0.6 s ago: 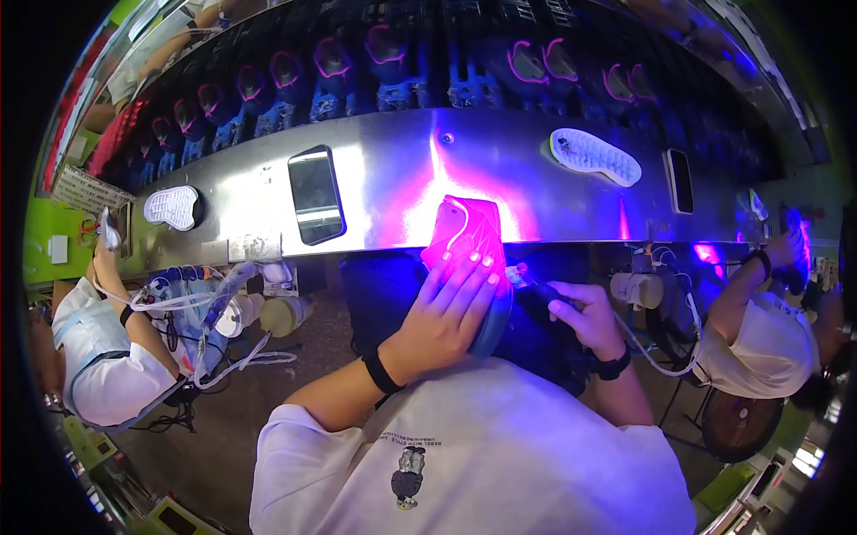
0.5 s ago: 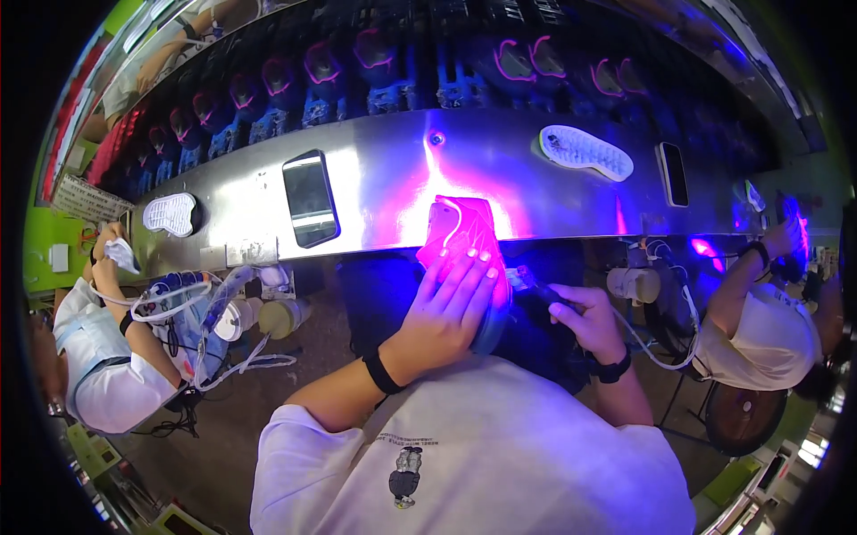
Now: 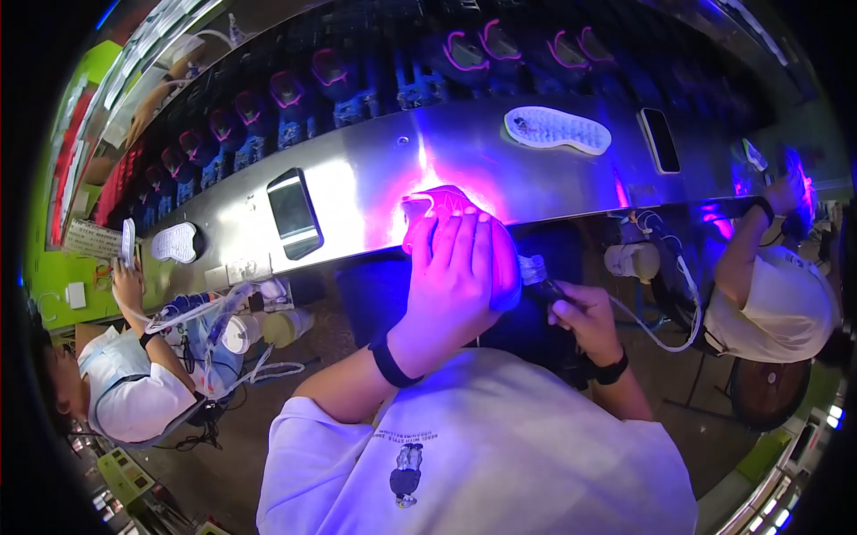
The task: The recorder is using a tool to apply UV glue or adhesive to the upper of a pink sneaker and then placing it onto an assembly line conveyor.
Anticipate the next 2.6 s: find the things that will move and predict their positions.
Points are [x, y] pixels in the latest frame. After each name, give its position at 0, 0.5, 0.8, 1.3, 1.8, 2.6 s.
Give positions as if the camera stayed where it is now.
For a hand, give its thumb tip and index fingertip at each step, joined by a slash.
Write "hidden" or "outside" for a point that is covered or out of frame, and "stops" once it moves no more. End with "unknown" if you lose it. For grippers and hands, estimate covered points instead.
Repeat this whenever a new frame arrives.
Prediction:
pink sneaker: [465, 247] [495, 202] [477, 172] [460, 195] [476, 223] [489, 220]
black glue brush with hose: [553, 288] [587, 245] [575, 195] [542, 171] [543, 191] [566, 253]
left hand: [496, 270]/[488, 219] [530, 232]/[503, 162] [514, 204]/[482, 128] [454, 252]/[445, 170] [478, 280]/[469, 202] [489, 221]/[474, 192]
right hand: [552, 305]/[542, 284] [587, 268]/[589, 239] [578, 216]/[578, 189] [553, 192]/[543, 175] [559, 210]/[549, 190] [573, 269]/[563, 248]

